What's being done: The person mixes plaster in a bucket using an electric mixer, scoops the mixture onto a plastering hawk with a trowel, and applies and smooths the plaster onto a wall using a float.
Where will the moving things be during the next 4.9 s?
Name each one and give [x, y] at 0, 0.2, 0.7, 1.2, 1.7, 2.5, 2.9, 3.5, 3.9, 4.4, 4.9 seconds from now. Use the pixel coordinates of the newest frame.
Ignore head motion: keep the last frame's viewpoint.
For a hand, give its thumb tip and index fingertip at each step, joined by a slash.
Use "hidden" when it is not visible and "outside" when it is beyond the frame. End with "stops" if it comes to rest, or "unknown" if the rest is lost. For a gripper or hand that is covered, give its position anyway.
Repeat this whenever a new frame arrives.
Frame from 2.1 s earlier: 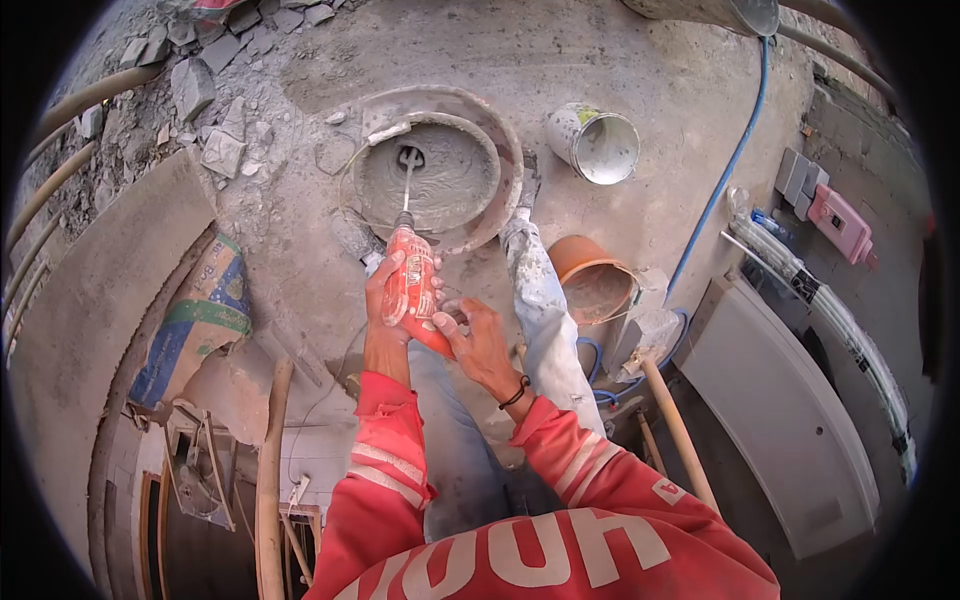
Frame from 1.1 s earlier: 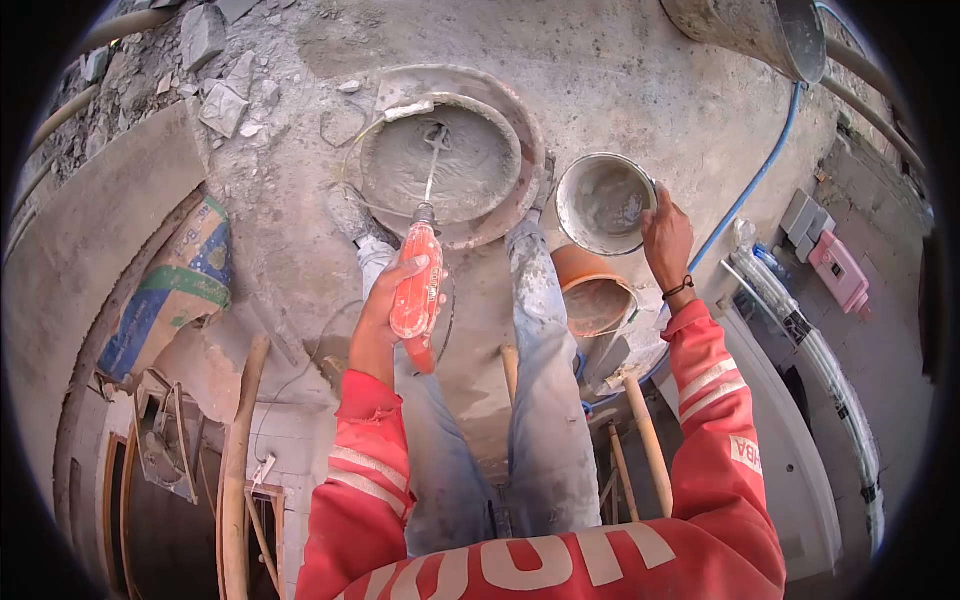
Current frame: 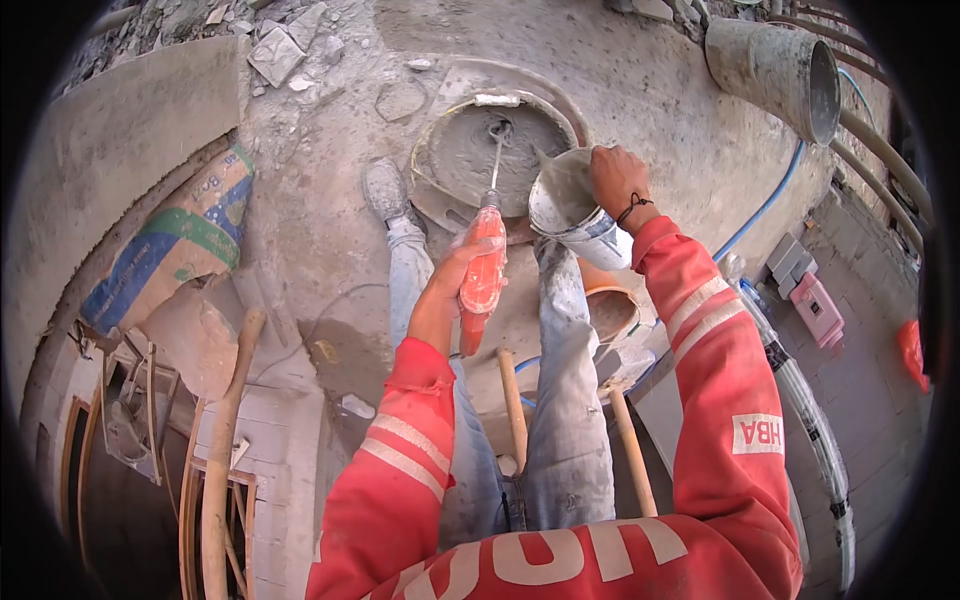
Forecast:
red electric drill with mixing paddle: [483, 259] [486, 261] [497, 257] [524, 257] [529, 262] [529, 266] [552, 245] [560, 238] [562, 239] [591, 240] [572, 274]
small white paint bucket: [579, 206] [582, 208] [637, 208] [660, 166] stops
left hand: [497, 244]/[499, 235] [501, 240]/[499, 234] [508, 239]/[511, 240] [535, 231]/[536, 236] [540, 230]/[540, 239] [532, 229]/[543, 237] [547, 196]/[563, 211] [557, 188]/[569, 205] [539, 185]/[562, 198] [578, 188]/[597, 207] [568, 226]/[578, 244]
right hand: [600, 162]/[601, 167] [605, 168]/[605, 173] [678, 223]/[686, 207] [636, 250]/[642, 242] [608, 438]/[611, 413] [526, 314]/[543, 311] [554, 292]/[571, 291] [562, 288]/[575, 287] [578, 294]/[589, 281] [598, 290]/[612, 283] [576, 321]/[587, 317]

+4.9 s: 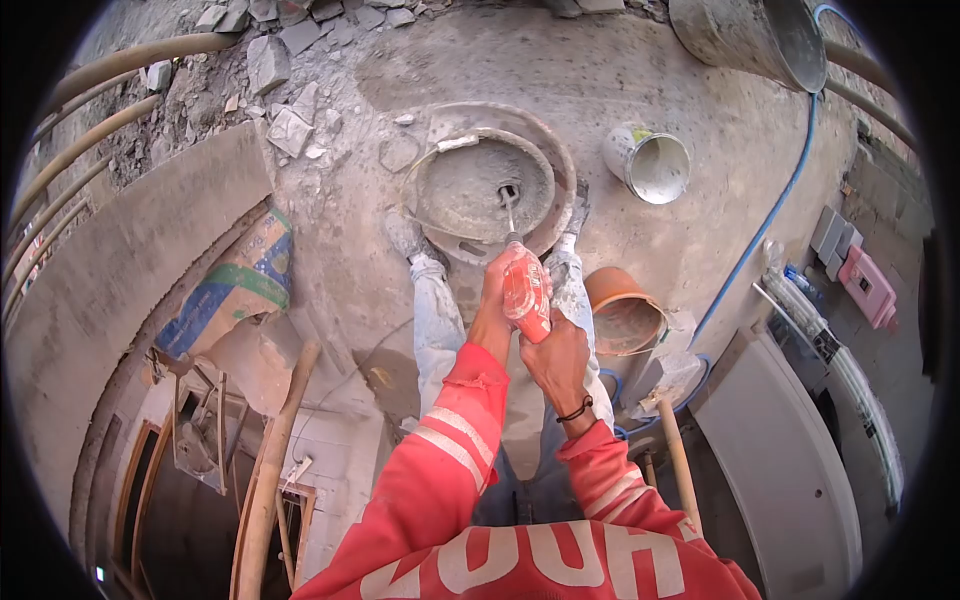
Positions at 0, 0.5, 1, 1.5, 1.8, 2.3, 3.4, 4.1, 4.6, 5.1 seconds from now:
red electric drill with mixing paddle: [525, 288] [469, 285] [429, 270] [444, 242] [446, 238] [452, 218] [534, 248] [528, 279] [496, 270] [504, 251]
left hand: [518, 245]/[532, 260] [453, 248]/[474, 251] [406, 251]/[435, 247] [424, 197]/[447, 202] [427, 196]/[451, 203] [427, 178]/[454, 186] [526, 200]/[539, 220] [525, 232]/[535, 250] [499, 227]/[506, 241] [502, 201]/[510, 218]
right hand: [530, 330]/[545, 326] [476, 325]/[495, 321] [439, 312]/[460, 301] [462, 286]/[480, 273] [468, 282]/[483, 270] [476, 265]/[489, 255] [541, 293]/[554, 287] [527, 320]/[540, 314] [495, 315]/[511, 312] [507, 295]/[523, 288]

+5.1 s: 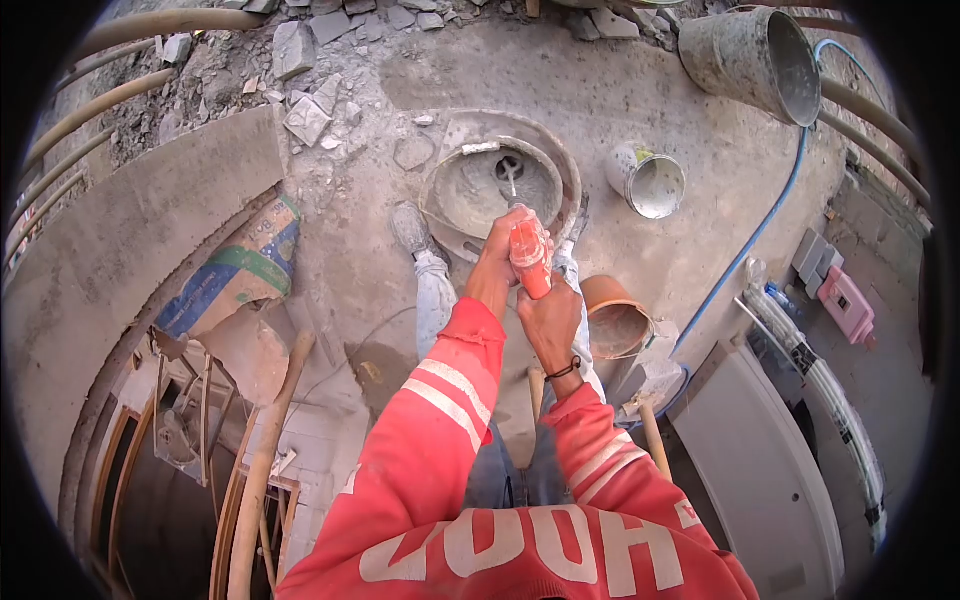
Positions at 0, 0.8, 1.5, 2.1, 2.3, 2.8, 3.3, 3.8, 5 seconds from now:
red electric drill with mixing paddle: [526, 249] [499, 240] [546, 238] [548, 269] [533, 286] [490, 290] [488, 256] [497, 256] [523, 267]
left hand: [527, 205]/[533, 220] [492, 199]/[505, 214] [539, 194]/[549, 211] [551, 230]/[558, 246] [536, 246]/[544, 257] [483, 252]/[497, 258] [482, 214]/[494, 228] [485, 214]/[503, 226] [518, 225]/[525, 239]
right hand: [528, 288]/[541, 284] [509, 281]/[523, 273] [552, 274]/[562, 269] [544, 307]/[555, 307] [527, 323]/[540, 321] [491, 328]/[505, 326] [493, 295]/[508, 290] [501, 293]/[516, 288] [525, 304]/[534, 298]

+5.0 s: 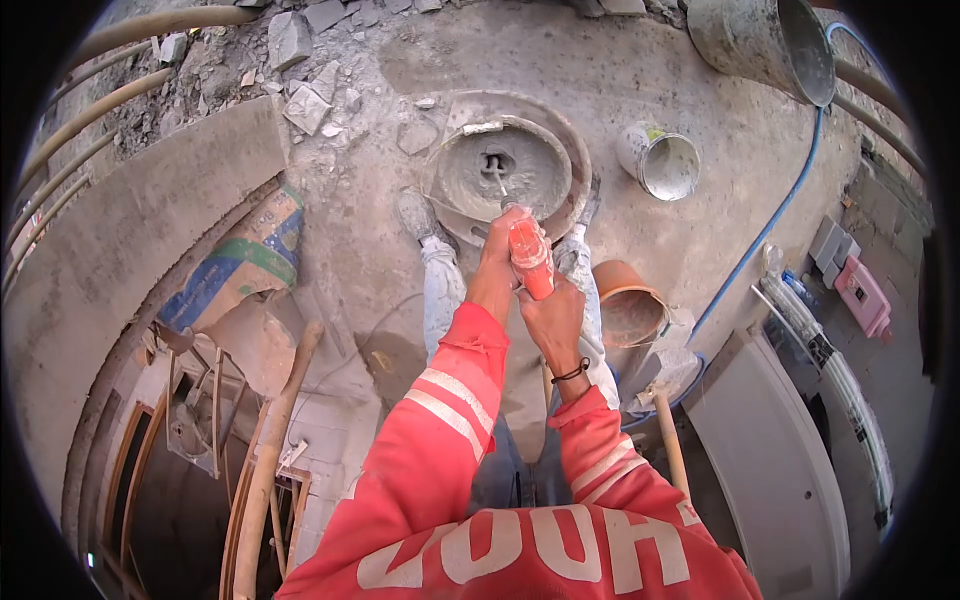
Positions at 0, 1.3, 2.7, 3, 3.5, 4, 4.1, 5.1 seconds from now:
red electric drill with mixing paddle: [528, 250] [542, 272] [532, 258] [550, 243] [545, 264] [539, 258] [530, 254] [549, 254]
left hand: [522, 206]/[530, 221] [539, 228]/[543, 242] [527, 214]/[533, 230] [544, 199]/[550, 216] [545, 222]/[548, 236] [534, 211]/[542, 228] [524, 205]/[533, 222] [546, 210]/[554, 227]
right hand: [530, 290]/[540, 283] [539, 311]/[549, 302] [535, 297]/[544, 291] [546, 281]/[559, 276] [543, 303]/[554, 297] [540, 299]/[551, 289] [528, 292]/[541, 288] [546, 293]/[562, 289]

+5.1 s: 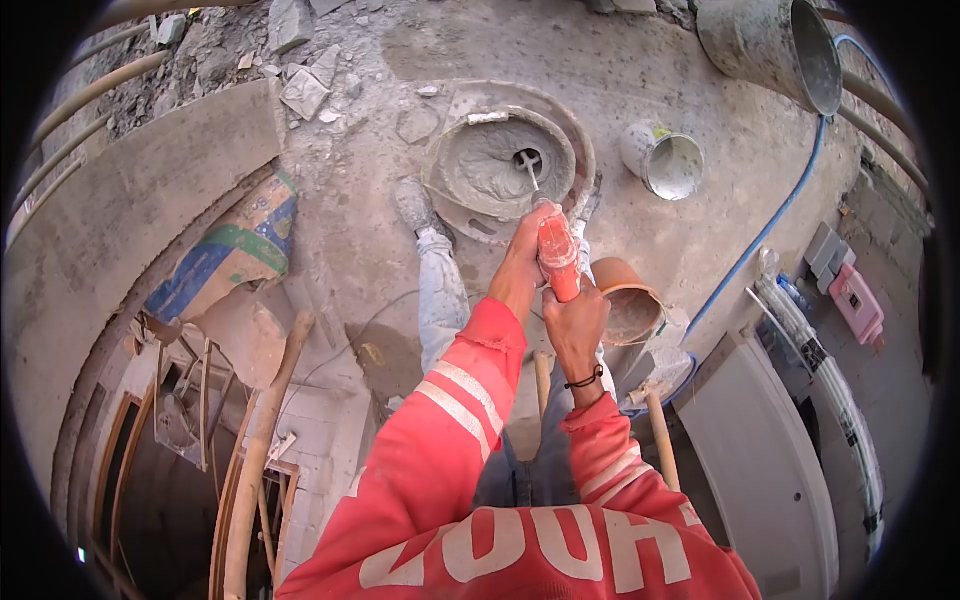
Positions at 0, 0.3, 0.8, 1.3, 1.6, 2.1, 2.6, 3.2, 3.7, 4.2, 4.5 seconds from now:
red electric drill with mixing paddle: [557, 249] [524, 240] [518, 242] [560, 248] [541, 269] [518, 262] [534, 256] [539, 266] [521, 262] [537, 247] [551, 250]
left hand: [554, 204]/[562, 221] [523, 193]/[533, 210] [511, 191]/[520, 205] [557, 202]/[562, 216] [541, 226]/[546, 240] [512, 218]/[521, 232] [529, 214]/[533, 225] [531, 221]/[537, 233] [516, 217]/[524, 230] [527, 200]/[534, 216] [544, 206]/[546, 219]
right hand: [552, 289]/[568, 286] [526, 283]/[540, 275] [524, 279]/[540, 273] [551, 283]/[562, 277] [531, 308]/[544, 305] [517, 302]/[531, 300] [528, 299]/[538, 295] [532, 300]/[543, 294] [521, 300]/[535, 297] [532, 284]/[544, 280] [543, 288]/[554, 281]

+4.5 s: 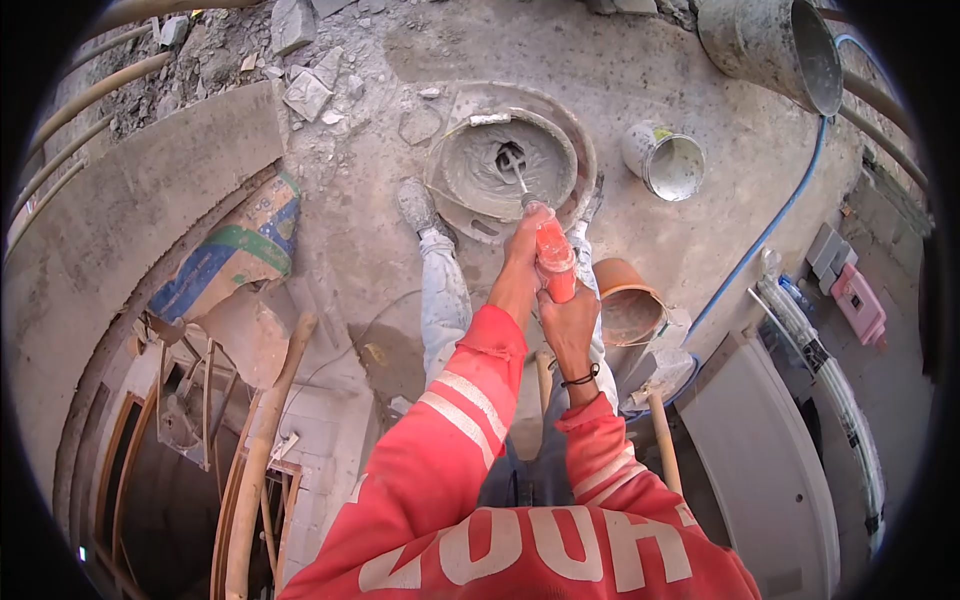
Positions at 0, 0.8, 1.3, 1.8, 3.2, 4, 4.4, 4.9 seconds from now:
red electric drill with mixing paddle: [552, 250] [556, 265] [516, 277] [525, 243] [503, 248] [478, 260] [473, 271] [472, 281]
left hand: [545, 207]/[548, 220] [554, 225]/[559, 238] [512, 238]/[523, 247] [520, 197]/[525, 207] [497, 203]/[511, 213] [462, 222]/[482, 220] [455, 236]/[480, 234] [453, 247]/[483, 246]
right hand: [544, 288]/[555, 281] [544, 303]/[555, 295] [511, 317]/[525, 314] [521, 279]/[535, 279] [502, 286]/[518, 285] [491, 302]/[504, 295] [483, 313]/[498, 304] [479, 323]/[493, 315]

